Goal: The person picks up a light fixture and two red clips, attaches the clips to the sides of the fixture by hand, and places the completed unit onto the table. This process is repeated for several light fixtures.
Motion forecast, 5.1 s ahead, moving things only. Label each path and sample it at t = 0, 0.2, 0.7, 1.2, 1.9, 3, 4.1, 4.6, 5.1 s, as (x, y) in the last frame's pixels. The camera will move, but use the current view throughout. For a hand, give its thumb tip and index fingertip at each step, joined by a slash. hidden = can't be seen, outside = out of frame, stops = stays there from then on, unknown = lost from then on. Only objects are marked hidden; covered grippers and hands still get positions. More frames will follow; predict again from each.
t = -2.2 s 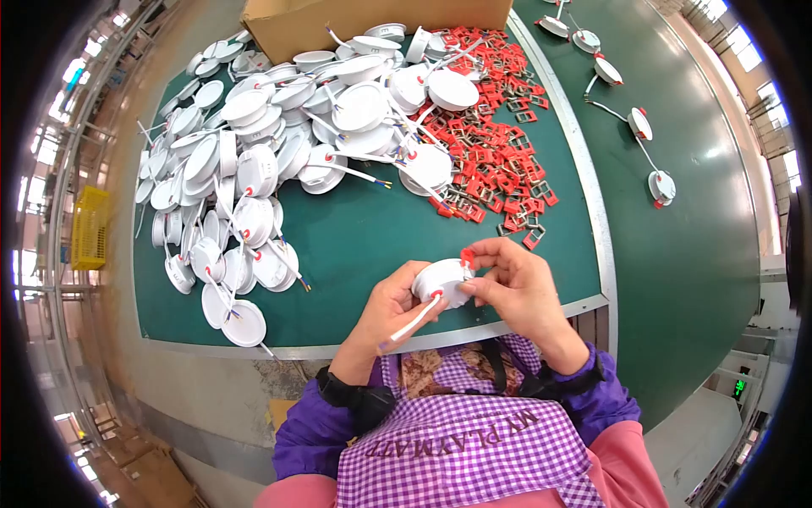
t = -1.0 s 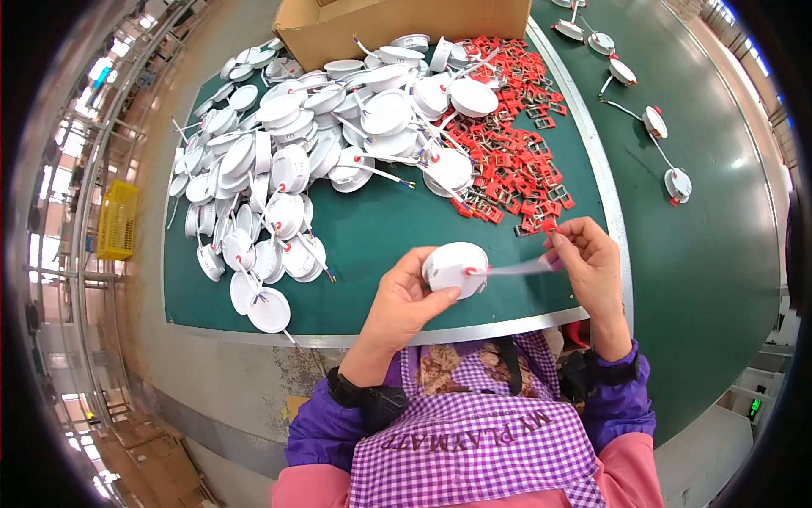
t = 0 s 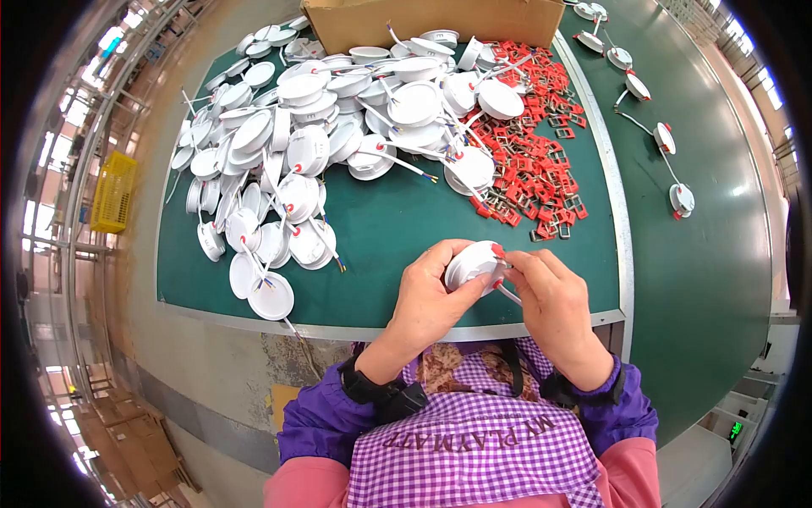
white round light fixture: (475, 268) (473, 267) (473, 268) (491, 281) (669, 198) stops
white round light fixture: hidden hidden hidden hidden hidden (417, 234) (481, 264) stops
white round light fixture: (370, 155) (370, 155) (370, 155) (370, 155) (406, 185) (420, 205) stops
red spring clip: (499, 253) (500, 251) (506, 249) (529, 257) hidden hidden hidden hidden hidden
red spring clip: hidden hidden hidden hidden hidden (538, 207) (512, 240) (503, 247) (511, 250)
left hand: (488, 274)/(480, 250) (487, 275)/(478, 249) (491, 279)/(486, 249) (509, 294)/(509, 262) (403, 171)/(397, 158) (419, 253)/(402, 218) (477, 280)/(469, 251) (486, 285)/(477, 252) (486, 286)/(487, 251)
right hand: (510, 274)/(512, 258) (510, 276)/(511, 263) (510, 275)/(513, 260) (524, 288)/(530, 251) (638, 224)/(641, 209) (541, 223)/(547, 215) (521, 247)/(523, 237) (520, 275)/(515, 258) (518, 275)/(517, 261)

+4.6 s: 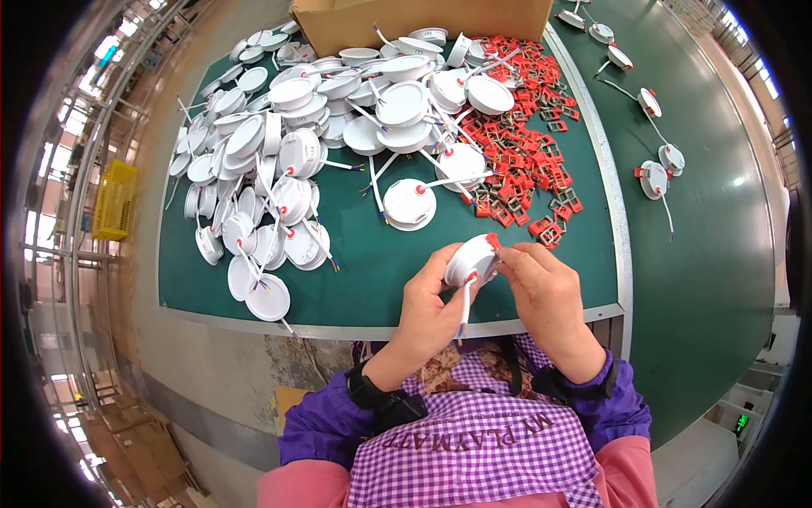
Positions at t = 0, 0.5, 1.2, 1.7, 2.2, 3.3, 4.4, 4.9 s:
white round light fixture: (472, 262) (477, 262) (493, 288) (475, 271) (463, 259) (492, 265) (522, 288) (662, 215)
red spring clip: (494, 243) (502, 246) (503, 278) (491, 265) hidden hidden hidden hidden
red spring clip: hidden hidden hidden (544, 228) (536, 222) (511, 250) (539, 270) hidden
left hand: (477, 282)/(468, 248) (478, 283)/(477, 247) (473, 308)/(480, 278) (463, 298)/(457, 257) (443, 262)/(448, 237) (502, 277)/(500, 251) (521, 308)/(525, 281) (421, 210)/(409, 166)
right hand: (511, 270)/(505, 253) (510, 270)/(508, 256) (497, 300)/(506, 267) (549, 226)/(566, 221) (538, 224)/(543, 226) (523, 277)/(521, 259) (537, 294)/(543, 256) (680, 216)/(690, 203)

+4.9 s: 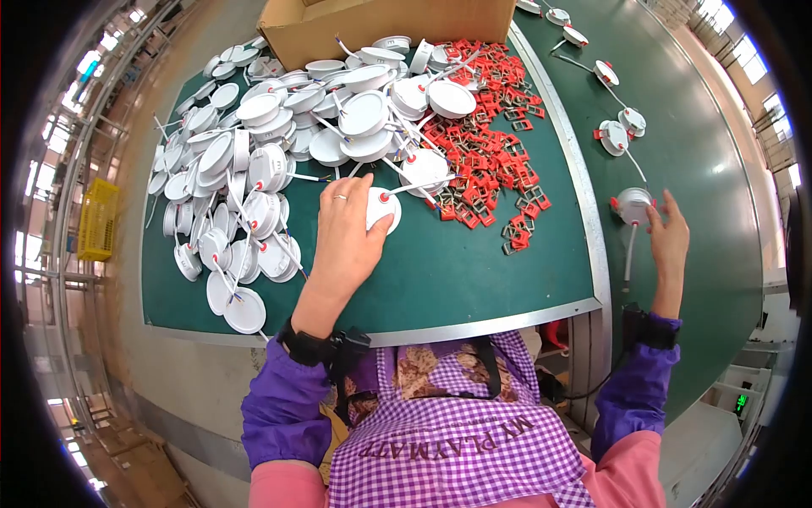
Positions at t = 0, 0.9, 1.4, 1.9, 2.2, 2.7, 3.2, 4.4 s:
white round light fixture: (633, 206) (635, 181) stops
white round light fixture: (379, 211) (391, 255) (409, 255) (423, 255) (419, 269) (419, 283) (413, 266) (437, 267)
red spring clip: hidden (509, 231) (445, 247) (453, 240) (454, 252) (454, 268) hidden hidden
red spring clip: hidden hidden hidden hidden hidden hidden (511, 211) (482, 244)
left hand: (385, 217)/(371, 175) (410, 265)/(391, 227) (418, 252)/(397, 237) (439, 263)/(420, 238) (434, 280)/(417, 249) (430, 295)/(420, 265) (413, 279)/(402, 254) (448, 276)/(440, 254)
right hand: (654, 205)/(664, 192) (505, 241)/(502, 227) (452, 263)/(455, 253) (456, 262)/(461, 259) (457, 272)/(466, 238) (448, 292)/(453, 259) (517, 220)/(527, 214) (482, 257)/(483, 254)

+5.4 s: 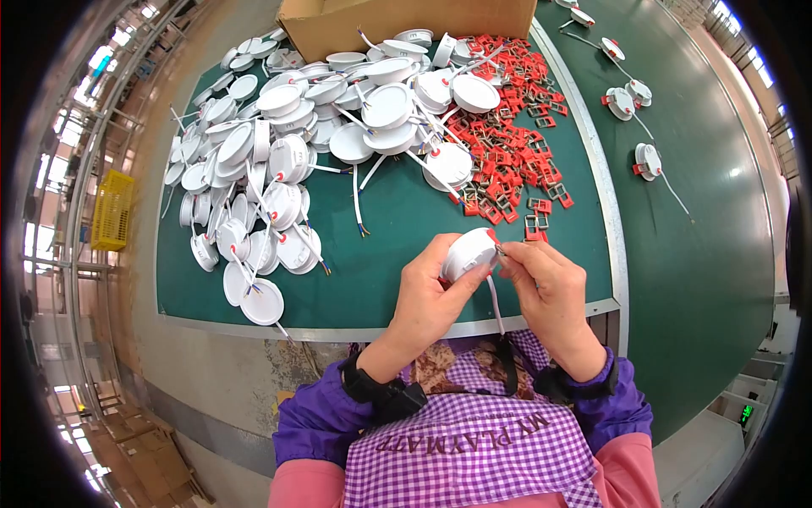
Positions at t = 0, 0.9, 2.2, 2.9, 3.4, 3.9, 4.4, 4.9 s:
white round light fixture: (469, 255) (488, 263) (515, 264) (666, 191) stops
white round light fixture: (351, 144) (351, 144) (351, 144) (342, 137) (365, 183) (462, 245) (476, 249) (477, 260)
red spring clip: (494, 237) (523, 237) (527, 245) hidden hidden hidden hidden hidden
red spring clip: hidden hidden (547, 204) (547, 204) (537, 219) (504, 219) (501, 232) (500, 239)
left hand: (486, 266)/(476, 243) (504, 278)/(501, 251) (501, 297)/(507, 257) (350, 160)/(356, 133) (367, 206)/(359, 177) (460, 266)/(457, 240) (474, 270)/(471, 243) (476, 278)/(476, 249)
right hand: (506, 261)/(508, 248) (524, 263)/(525, 225) (527, 274)/(533, 232) (573, 232)/(568, 217) (545, 231)/(545, 221) (512, 232)/(513, 224) (515, 260)/(515, 241) (511, 265)/(514, 240)

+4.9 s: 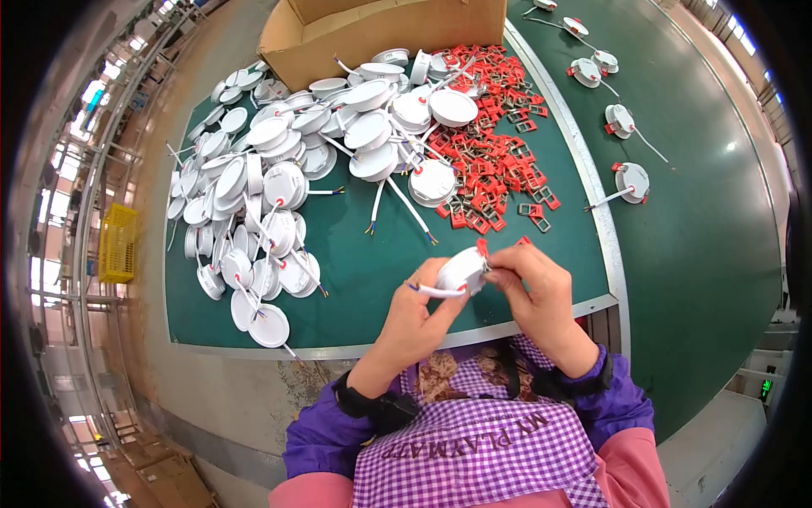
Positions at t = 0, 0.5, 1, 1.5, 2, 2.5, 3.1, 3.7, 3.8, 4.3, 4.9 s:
white round light fixture: (462, 272) (466, 305) (422, 293) (435, 296) (414, 293) (366, 293) (350, 321) (641, 197) (635, 162) stops
white round light fixture: hidden hidden hidden (372, 163) (372, 163) (372, 163) (372, 163) (378, 161) (378, 161) (394, 233) (433, 247)
red spring clip: (482, 249) (483, 286) hidden hidden hidden hidden hidden hidden hidden hidden hidden
red spring clip: (524, 241) (524, 241) (518, 240) (501, 237) (457, 266) (449, 265) (487, 271) hidden hidden hidden hidden
red spring clip: hidden hidden hidden hidden hidden hidden hidden (530, 210) (530, 210) (513, 198) (455, 225)
left hand: (463, 289)/(461, 261) (466, 323)/(469, 296) (409, 296)/(403, 272) (446, 296)/(445, 271) (455, 292)/(443, 259) (459, 290)/(448, 265) (485, 304)/(482, 273) (367, 182)/(367, 153) (368, 182)/(367, 155) (383, 245)/(385, 224) (434, 261)/(430, 241)
right hand: (497, 273)/(495, 249) (486, 309)/(486, 277) (516, 265)/(524, 255) (517, 250)/(520, 243) (484, 283)/(477, 268) (484, 290)/(468, 275) (497, 295)/(499, 258) (639, 193)/(643, 186) (583, 210)/(580, 200) (522, 216)/(517, 200) (463, 248)/(462, 232)

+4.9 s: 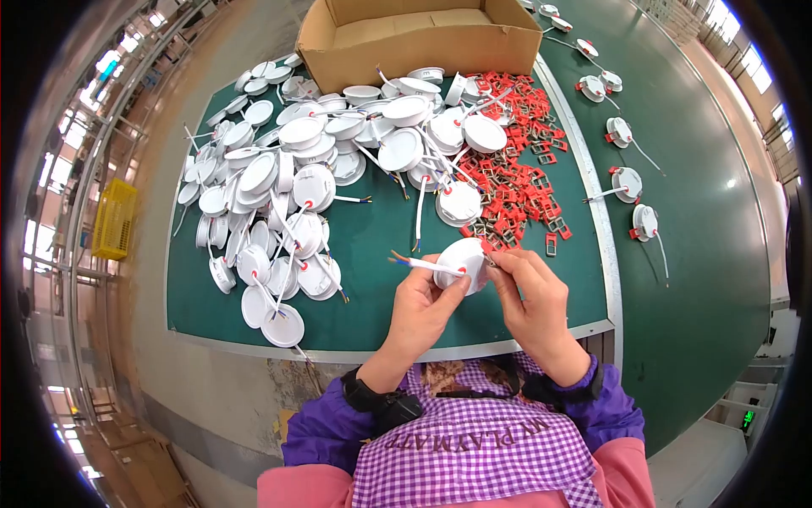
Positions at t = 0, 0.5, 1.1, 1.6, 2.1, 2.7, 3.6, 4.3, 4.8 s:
white round light fixture: (462, 265) (464, 270) (470, 274) (467, 300) (450, 288) (470, 291) (476, 284) (493, 293) (625, 226)
red spring clip: (488, 249) (488, 252) (497, 265) (492, 279) hidden hidden hidden hidden hidden
red spring clip: (551, 244) (551, 244) (551, 244) (551, 244) (551, 244) (544, 242) (500, 270) (521, 275) hidden
left hand: (463, 279)/(460, 259) (469, 285)/(466, 267) (472, 293)/(467, 268) (471, 317)/(470, 284) (449, 297)/(442, 270) (471, 296)/(468, 271) (489, 293)/(484, 269) (502, 306)/(502, 279) (435, 204)/(427, 173)
right hand: (494, 270)/(496, 256) (502, 277)/(499, 262) (506, 276)/(507, 257) (491, 305)/(495, 275) (556, 262)/(564, 252) (541, 260)/(545, 254) (515, 297)/(507, 283) (526, 297)/(525, 260) (642, 230)/(642, 215)

